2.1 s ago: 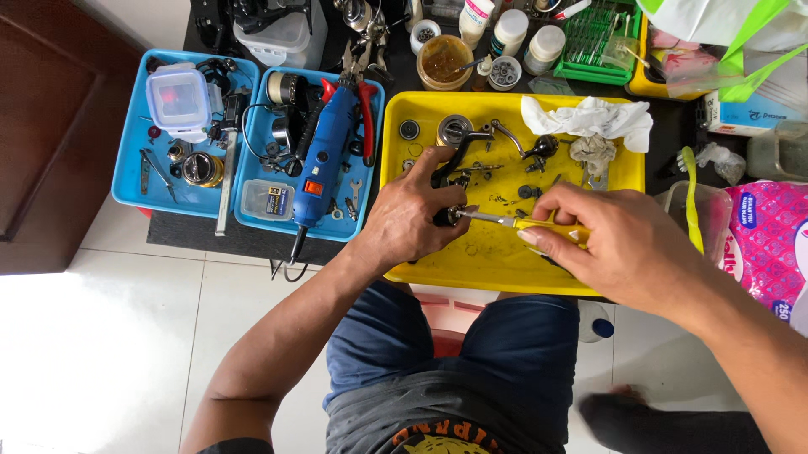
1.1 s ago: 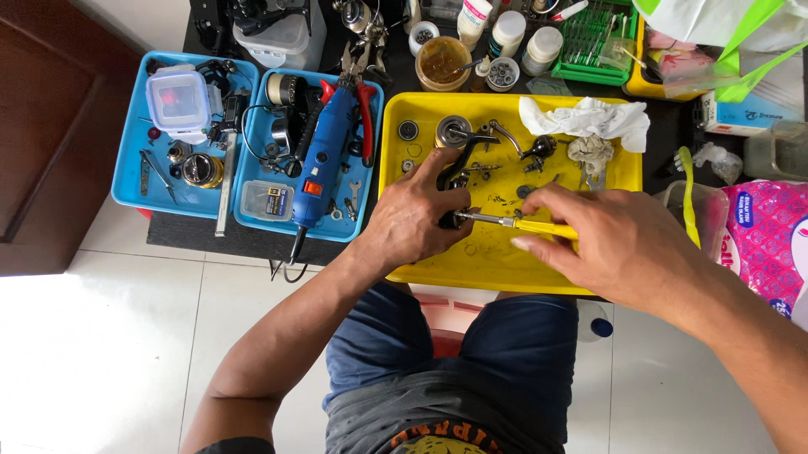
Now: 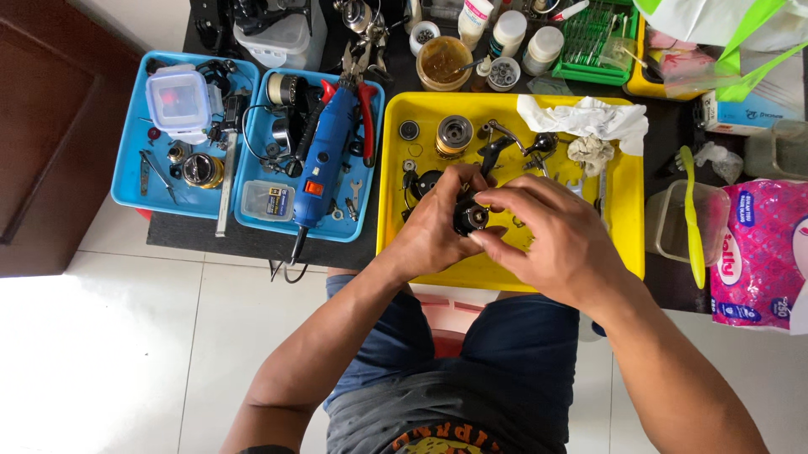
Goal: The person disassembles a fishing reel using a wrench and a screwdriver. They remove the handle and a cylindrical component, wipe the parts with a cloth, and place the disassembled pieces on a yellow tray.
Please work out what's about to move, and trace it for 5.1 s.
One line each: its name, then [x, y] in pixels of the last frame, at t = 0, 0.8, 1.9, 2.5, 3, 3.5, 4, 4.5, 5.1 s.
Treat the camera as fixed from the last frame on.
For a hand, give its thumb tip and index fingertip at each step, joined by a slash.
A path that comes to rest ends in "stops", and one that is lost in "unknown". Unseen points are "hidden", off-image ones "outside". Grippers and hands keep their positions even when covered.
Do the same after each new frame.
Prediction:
black fishing reel body: [471, 202] [462, 199] [438, 199] [468, 207] [466, 204] [467, 201] [461, 199] [460, 205] [447, 178]
silver cylindrical pinion and bearing assembly: [477, 217] [464, 212] [422, 200] [473, 219] [475, 216] [486, 213] [495, 208] [537, 214] [550, 195]
small metal retaining ring: [478, 216] [515, 199] hidden hidden hidden hidden hidden [519, 221] [519, 221]
left hand: [498, 243]/[479, 190] [491, 222]/[471, 187] [437, 233]/[441, 189] [496, 236]/[486, 205] [486, 229]/[485, 202] [493, 229]/[491, 202] [495, 220]/[482, 199] [495, 234]/[483, 205] [415, 151]/[456, 153]
right hand: [483, 236]/[480, 200] [513, 216]/[514, 191] [464, 247]/[473, 236] [487, 228]/[493, 214] [480, 219]/[490, 214] [499, 214]/[496, 214] [515, 211]/[513, 213] [559, 215]/[554, 214] [568, 198]/[555, 194]

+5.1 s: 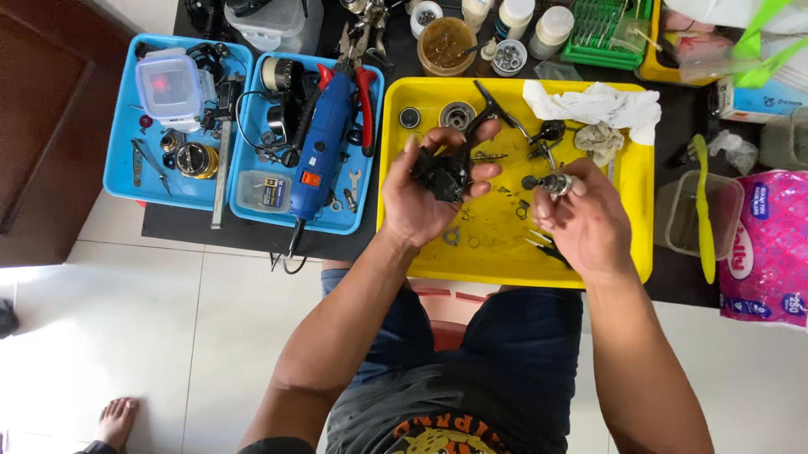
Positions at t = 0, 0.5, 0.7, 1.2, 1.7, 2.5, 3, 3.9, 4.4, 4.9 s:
black fishing reel body: [447, 168] [422, 163] [410, 161] [401, 160] [398, 161] [398, 160] [396, 161] [415, 164] [418, 165] [466, 172]
silver cylindrical pinion and bearing assembly: [555, 184] [563, 177] [562, 176] [577, 139] [566, 150] [559, 153] stops
left hand: [413, 139]/[456, 141] [352, 135]/[427, 126] [337, 143]/[412, 128] [326, 147]/[397, 123] [322, 154]/[389, 122] [321, 151]/[390, 122] [319, 153]/[388, 123] [339, 143]/[422, 117] [345, 143]/[428, 115] [423, 146]/[483, 106]
right hand: [575, 188]/[560, 183] [580, 181]/[568, 179] [577, 183]/[566, 180] [591, 147]/[579, 147] [583, 154]/[572, 155] [581, 154]/[567, 161] [580, 152]/[566, 159] [577, 154]/[563, 166] [576, 155]/[563, 167] [577, 154]/[575, 169]

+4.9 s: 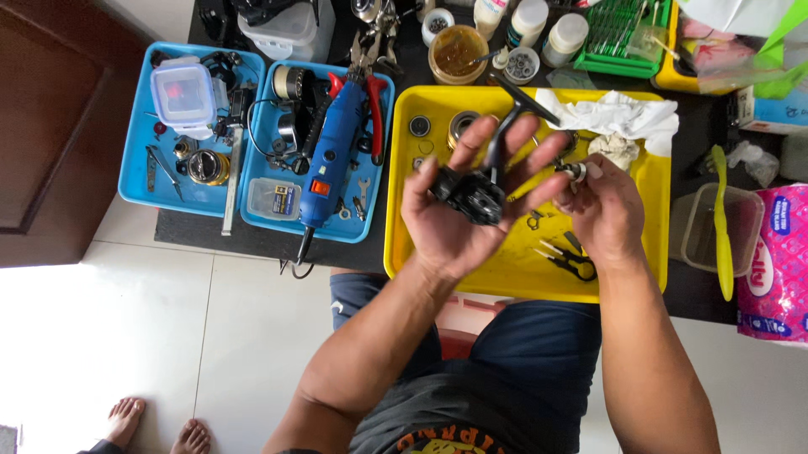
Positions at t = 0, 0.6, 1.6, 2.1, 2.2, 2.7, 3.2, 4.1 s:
black fishing reel body: [476, 189] [522, 193] [514, 195] [511, 195] [508, 191] [464, 170] [440, 171] [410, 167]
left hand: [432, 162]/[494, 122] [467, 156]/[551, 82] [459, 162]/[540, 83] [461, 172]/[520, 112] [453, 166]/[515, 109] [392, 136]/[467, 103] [376, 139]/[449, 121] [329, 153]/[408, 111]
right hand: [590, 168]/[588, 182] [595, 173]/[585, 180] [581, 160]/[578, 187] [585, 168]/[574, 159] [585, 169]/[575, 163] [584, 171]/[580, 186] [582, 175]/[566, 179] [579, 175]/[565, 169]

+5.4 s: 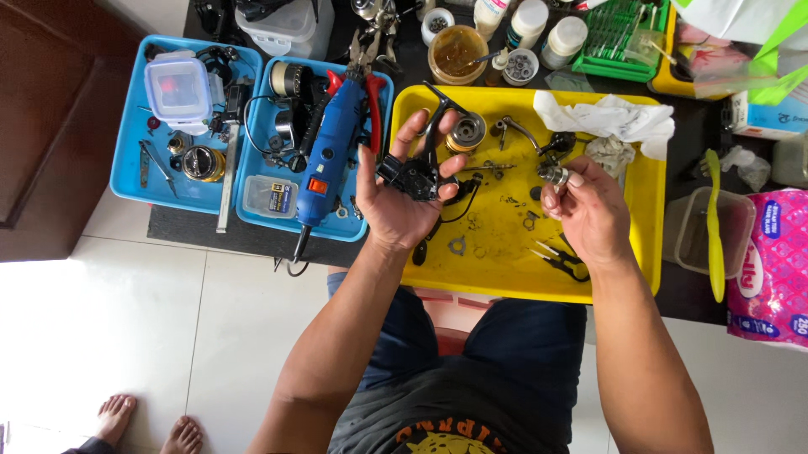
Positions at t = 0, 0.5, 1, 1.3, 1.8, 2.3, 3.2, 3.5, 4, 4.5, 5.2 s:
black fishing reel body: [414, 172] [414, 172] [414, 174] [416, 175] [419, 174] [417, 174] [418, 175] [419, 180] [418, 177] [420, 175] [431, 178]
silver cylindrical pinion and bearing assembly: [554, 175] [557, 177] [555, 181] [552, 185] [551, 183] [550, 183] [520, 188] [515, 195] [516, 200] [511, 198] [510, 196]
left hand: [360, 149]/[425, 114] [346, 149]/[422, 119] [344, 151]/[423, 121] [344, 151]/[425, 124] [349, 150]/[431, 121] [349, 152]/[427, 122] [350, 151]/[430, 123] [350, 152]/[429, 124] [350, 151]/[430, 125] [350, 150]/[431, 124] [358, 152]/[446, 126]
right hand: [572, 179]/[560, 175] [573, 178]/[561, 183] [573, 179]/[561, 188] [571, 179]/[563, 196] [568, 177]/[559, 197] [568, 176]/[560, 197] [532, 192]/[529, 198] [526, 196]/[525, 202] [529, 196]/[526, 208] [523, 201]/[523, 207] [521, 202]/[522, 203]

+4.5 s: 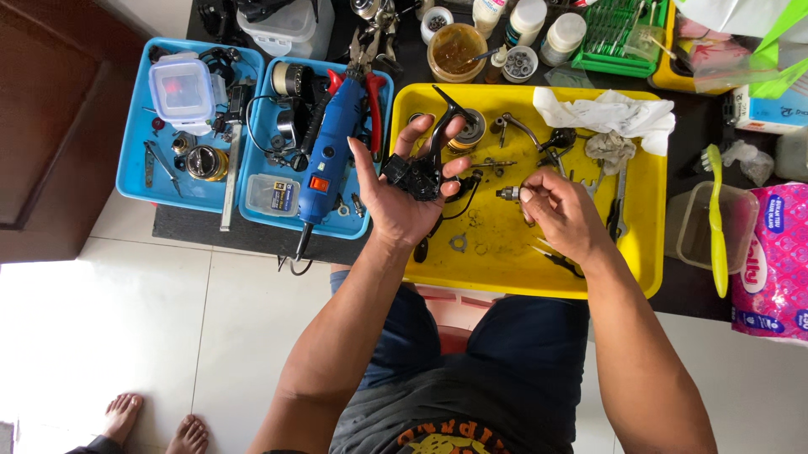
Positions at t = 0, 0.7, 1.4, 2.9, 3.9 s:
black fishing reel body: [418, 170] [429, 173] [443, 190] [435, 188] [435, 186]
silver cylindrical pinion and bearing assembly: [510, 193] [509, 192] [508, 195] [488, 202] [499, 224]
left hand: [348, 146]/[429, 119] [357, 147]/[443, 121] [393, 193]/[464, 151] [375, 180]/[443, 134] [375, 173]/[440, 133]
right hand: [523, 197]/[522, 202] [520, 198]/[521, 199] [518, 196]/[520, 203] [500, 201]/[504, 198] [539, 171]/[543, 166]

